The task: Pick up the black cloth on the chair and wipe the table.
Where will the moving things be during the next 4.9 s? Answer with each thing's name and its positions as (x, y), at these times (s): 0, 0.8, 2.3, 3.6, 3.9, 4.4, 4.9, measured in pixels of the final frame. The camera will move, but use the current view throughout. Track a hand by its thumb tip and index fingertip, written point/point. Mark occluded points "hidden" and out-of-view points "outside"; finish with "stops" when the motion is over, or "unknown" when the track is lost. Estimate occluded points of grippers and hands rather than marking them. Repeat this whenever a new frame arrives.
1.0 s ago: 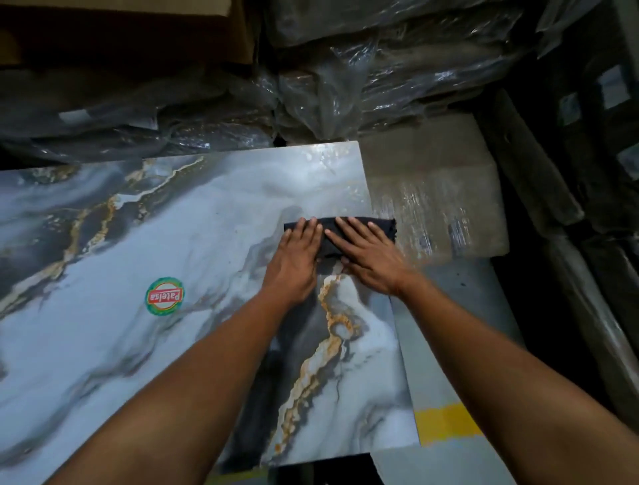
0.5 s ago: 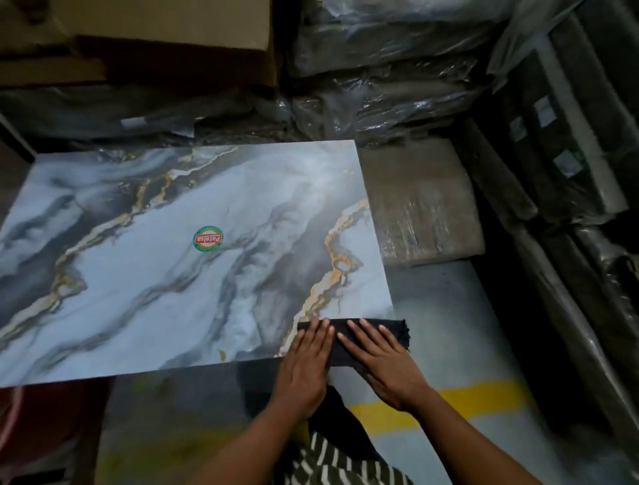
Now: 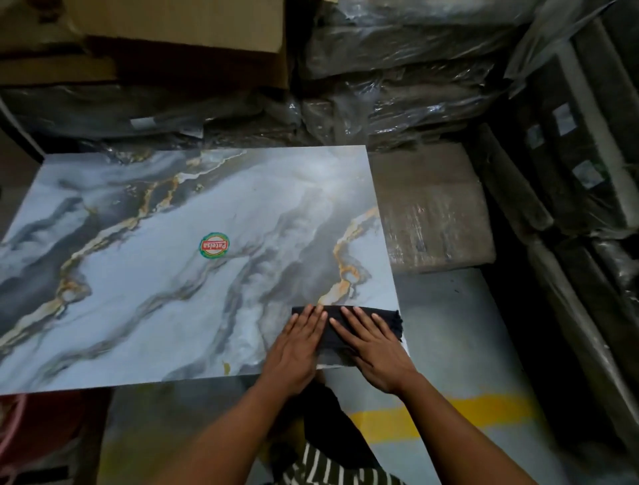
black cloth: (345, 326) (293, 151) (223, 323) (214, 231) (189, 332) (134, 360) (47, 268)
left hand: (312, 352)/(321, 315) (273, 162)/(276, 149) (177, 357)/(199, 319) (177, 249)/(195, 229) (144, 371)/(168, 341) (73, 381)/(117, 337) outside/(19, 244)
right hand: (351, 349)/(336, 318) (293, 161)/(285, 145) (226, 354)/(211, 319) (223, 259)/(205, 230) (188, 376)/(169, 333) (157, 368)/(129, 336) (72, 265)/(52, 245)

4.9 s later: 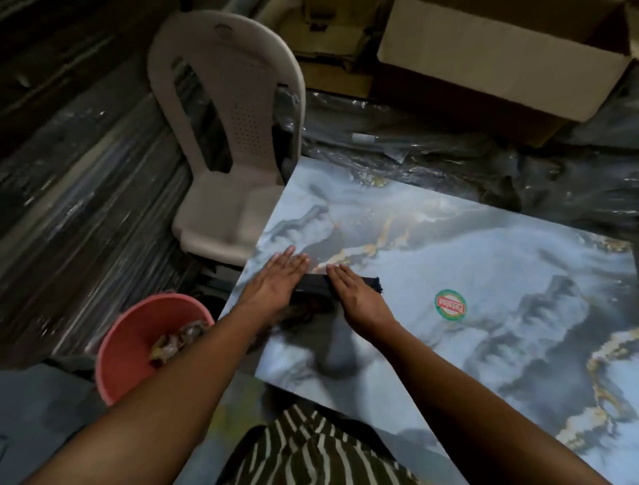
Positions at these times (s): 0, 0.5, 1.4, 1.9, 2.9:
black cloth: (327, 286) (231, 235) (204, 211) (221, 221) (225, 228)
left hand: (288, 280)/(307, 253) (187, 240)/(211, 216) (182, 211)/(198, 195) (195, 229)/(207, 208) (218, 237)/(214, 217)
right hand: (350, 292)/(333, 264) (246, 235)/(237, 213) (226, 217)/(220, 203) (231, 221)/(227, 208) (224, 249)/(234, 228)

